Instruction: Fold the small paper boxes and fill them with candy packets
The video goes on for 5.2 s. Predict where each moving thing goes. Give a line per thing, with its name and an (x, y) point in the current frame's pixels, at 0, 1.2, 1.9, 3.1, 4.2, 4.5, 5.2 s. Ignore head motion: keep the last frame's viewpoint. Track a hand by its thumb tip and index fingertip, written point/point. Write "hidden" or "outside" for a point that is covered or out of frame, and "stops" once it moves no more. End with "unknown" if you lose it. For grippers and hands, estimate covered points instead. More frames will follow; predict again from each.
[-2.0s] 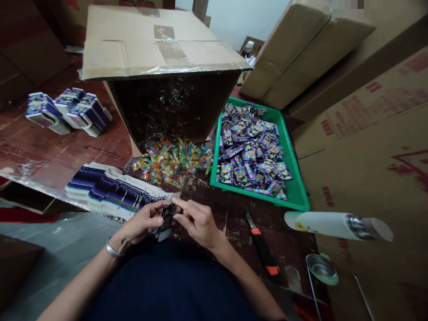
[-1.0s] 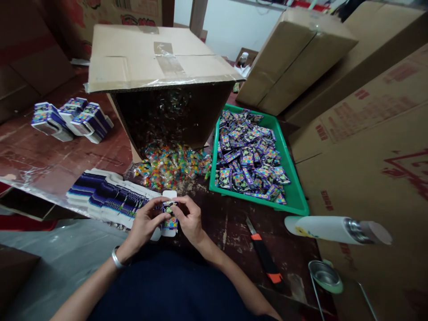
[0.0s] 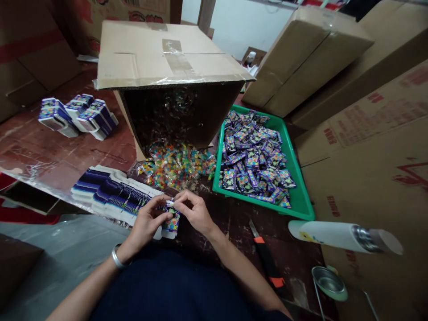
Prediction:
small purple paper box: (171, 219) (173, 205) (173, 212) hidden hidden hidden hidden
small purple paper box: hidden hidden hidden (175, 208) (166, 220) (167, 217) (171, 207)
left hand: (212, 215)/(209, 203) (213, 208)/(208, 198) (213, 211)/(206, 201) (200, 220)/(205, 208) (207, 227)/(207, 223) (207, 219)/(215, 209) (210, 208)/(201, 192)
right hand: (213, 205)/(215, 209) (217, 195)/(214, 192) (214, 200)/(218, 201) (274, 156)/(274, 154) (218, 208)/(217, 209) (211, 223)/(210, 205) (217, 205)/(220, 197)

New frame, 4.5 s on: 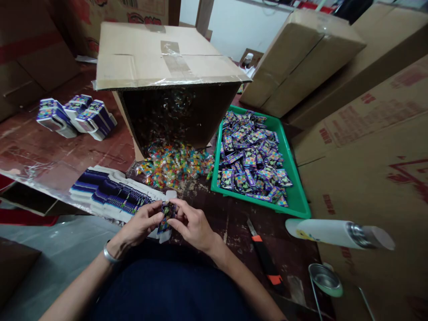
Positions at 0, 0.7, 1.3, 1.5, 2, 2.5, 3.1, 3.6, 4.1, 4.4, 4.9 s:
small purple paper box: (167, 217) (170, 206) (170, 215) (167, 214) (168, 218) (170, 215) (168, 216) (169, 217) (159, 242) (162, 210) (167, 208)
clear packet of colorful candy: hidden hidden hidden hidden hidden hidden hidden hidden (189, 167) (178, 177) (174, 196)
left hand: (205, 218)/(214, 208) (209, 207)/(200, 191) (208, 211)/(202, 203) (205, 213)/(202, 202) (207, 211)/(209, 202) (207, 210)/(204, 200) (207, 213)/(202, 202) (208, 211)/(206, 202) (192, 245)/(204, 231) (200, 212)/(201, 205) (205, 213)/(206, 206)
right hand: (210, 221)/(209, 204) (216, 204)/(218, 196) (210, 205)/(215, 204) (208, 204)/(212, 204) (212, 204)/(213, 205) (215, 205)/(215, 204) (212, 202)/(215, 203) (211, 210)/(211, 209) (222, 167)/(222, 166) (224, 170)/(224, 172) (215, 189)/(211, 194)

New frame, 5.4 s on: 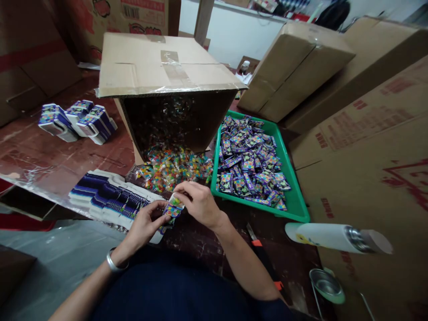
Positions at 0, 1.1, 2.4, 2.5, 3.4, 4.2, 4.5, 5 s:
small purple paper box: hidden hidden (171, 212) (171, 212) (165, 222) (164, 217) (167, 213) (169, 221)
left hand: (210, 217)/(211, 210) (211, 215)/(206, 204) (198, 227)/(201, 209) (196, 225)/(200, 209) (202, 222)/(201, 224) (208, 218)/(211, 213) (208, 214)/(202, 203) (208, 218)/(206, 208)
right hand: (213, 196)/(210, 197) (212, 205)/(213, 207) (295, 156)/(298, 158) (277, 162)/(279, 161) (215, 206)/(217, 209) (212, 218)/(217, 209) (214, 208)/(215, 209) (214, 208)/(214, 211)

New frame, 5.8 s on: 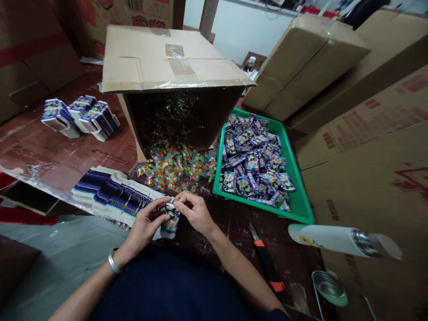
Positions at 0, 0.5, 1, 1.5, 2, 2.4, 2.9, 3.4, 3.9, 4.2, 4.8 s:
small purple paper box: (170, 220) (167, 244) (170, 208) (173, 209) (174, 214) (173, 215) (172, 207) (251, 131) hidden hidden hidden
small purple paper box: hidden hidden hidden hidden hidden hidden hidden (176, 206) (170, 210) (163, 217) (167, 223)
clear packet of colorful candy: hidden (203, 169) (186, 192) hidden hidden hidden hidden hidden hidden hidden hidden
left hand: (209, 216)/(208, 203) (200, 244)/(206, 225) (208, 214)/(206, 209) (213, 214)/(209, 196) (214, 216)/(206, 201) (212, 217)/(210, 199) (211, 207)/(206, 196) (203, 218)/(202, 206) (201, 222)/(202, 206) (202, 224)/(201, 206) (206, 234)/(208, 227)
right hand: (213, 205)/(217, 212) (237, 178)/(234, 180) (230, 191)/(227, 195) (218, 205)/(217, 199) (215, 202)/(219, 203) (217, 200)/(219, 205) (211, 228)/(211, 194) (286, 149)/(313, 135) (222, 198)/(219, 195) (214, 206)/(211, 201) (218, 210)/(217, 209)

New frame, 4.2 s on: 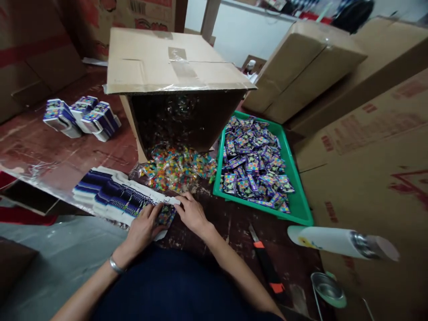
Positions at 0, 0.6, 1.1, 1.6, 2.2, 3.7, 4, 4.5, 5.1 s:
small purple paper box: (165, 217) (170, 223) (173, 226) (174, 210) (172, 224) (167, 211) (174, 212) (177, 215) (174, 217)
left hand: (203, 225)/(203, 207) (209, 234)/(210, 228) (214, 234)/(222, 223) (213, 214)/(206, 197) (212, 220)/(204, 208) (204, 215)/(201, 209) (213, 217)/(209, 209) (217, 217)/(211, 206) (212, 218)/(209, 199)
right hand: (216, 207)/(213, 201) (220, 211)/(220, 210) (213, 231)/(221, 225) (218, 211)/(221, 201) (212, 213)/(216, 212) (229, 184)/(227, 188) (215, 196)/(219, 198) (218, 205)/(217, 208) (215, 202)/(220, 205)

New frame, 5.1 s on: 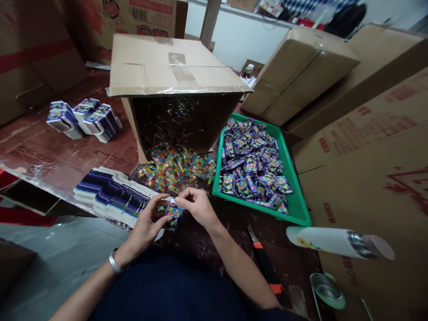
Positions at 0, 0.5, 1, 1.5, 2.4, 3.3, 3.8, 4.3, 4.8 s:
small purple paper box: (173, 216) (192, 193) hidden hidden hidden hidden hidden hidden hidden
small purple paper box: hidden hidden (172, 207) (161, 217) (175, 212) (178, 206) (182, 211) (175, 212) (172, 221)
left hand: (210, 217)/(207, 199) (208, 213)/(206, 196) (199, 219)/(200, 209) (200, 221)/(197, 207) (205, 224)/(214, 214) (210, 211)/(209, 209) (211, 218)/(208, 208) (209, 218)/(203, 206) (210, 222)/(210, 203)
right hand: (213, 201)/(218, 205) (239, 187)/(241, 191) (225, 196)/(224, 195) (210, 209)/(209, 201) (214, 218)/(216, 196) (215, 209)/(217, 211) (214, 207)/(214, 209) stops

